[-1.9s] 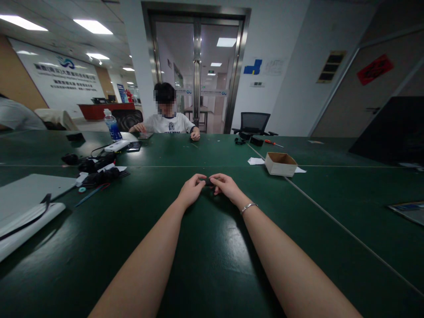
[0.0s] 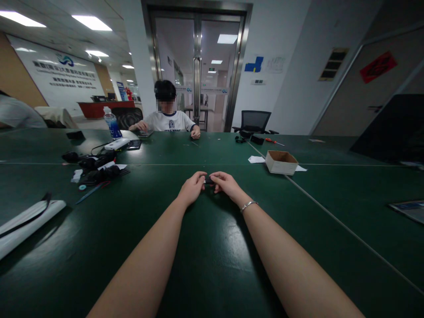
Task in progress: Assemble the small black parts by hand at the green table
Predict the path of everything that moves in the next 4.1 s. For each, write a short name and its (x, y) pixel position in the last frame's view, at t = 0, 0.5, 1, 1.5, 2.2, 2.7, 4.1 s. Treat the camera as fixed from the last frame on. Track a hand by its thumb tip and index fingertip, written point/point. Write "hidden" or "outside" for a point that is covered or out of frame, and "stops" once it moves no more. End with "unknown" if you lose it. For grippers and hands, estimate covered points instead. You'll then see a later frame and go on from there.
right hand: (210, 178)/(210, 177) (210, 178)/(210, 177) (210, 178)/(210, 177) (209, 178)/(210, 177) (209, 177)/(210, 177) (210, 177)/(210, 177) (208, 187)/(206, 179)

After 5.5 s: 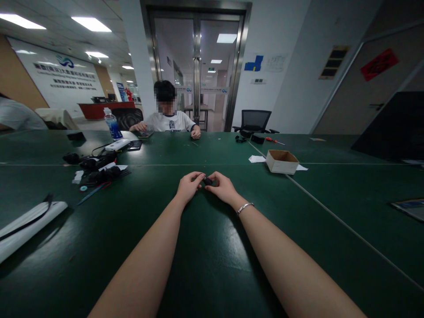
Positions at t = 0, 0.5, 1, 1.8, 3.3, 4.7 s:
left hand: (204, 176)/(205, 176) (203, 174)/(199, 181) (201, 172)/(200, 188) (201, 171)/(200, 189) (202, 173)/(199, 192) (204, 173)/(202, 187)

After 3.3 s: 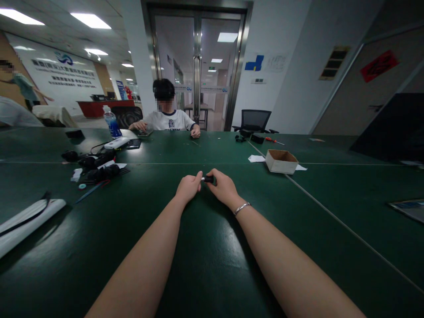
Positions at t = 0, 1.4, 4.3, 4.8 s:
small black plastic part with metal screw: (209, 179) (208, 180) (141, 222) (193, 176)
left hand: (202, 172)/(199, 190) (203, 172)/(201, 186) (141, 227)/(141, 225) (197, 177)/(196, 178)

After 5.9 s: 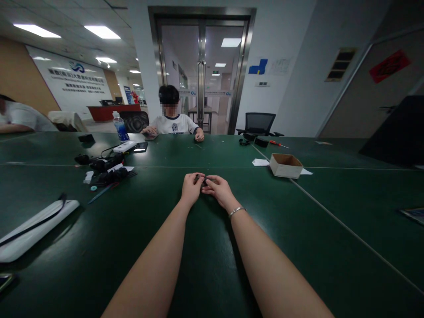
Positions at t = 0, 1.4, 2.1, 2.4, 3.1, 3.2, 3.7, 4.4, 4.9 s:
left hand: (201, 178)/(203, 176) (202, 176)/(202, 180) (202, 175)/(201, 182) (201, 174)/(201, 182) (201, 174)/(201, 181) (201, 175)/(201, 180) (201, 174)/(201, 181) (200, 173)/(201, 182) (198, 172)/(200, 184)

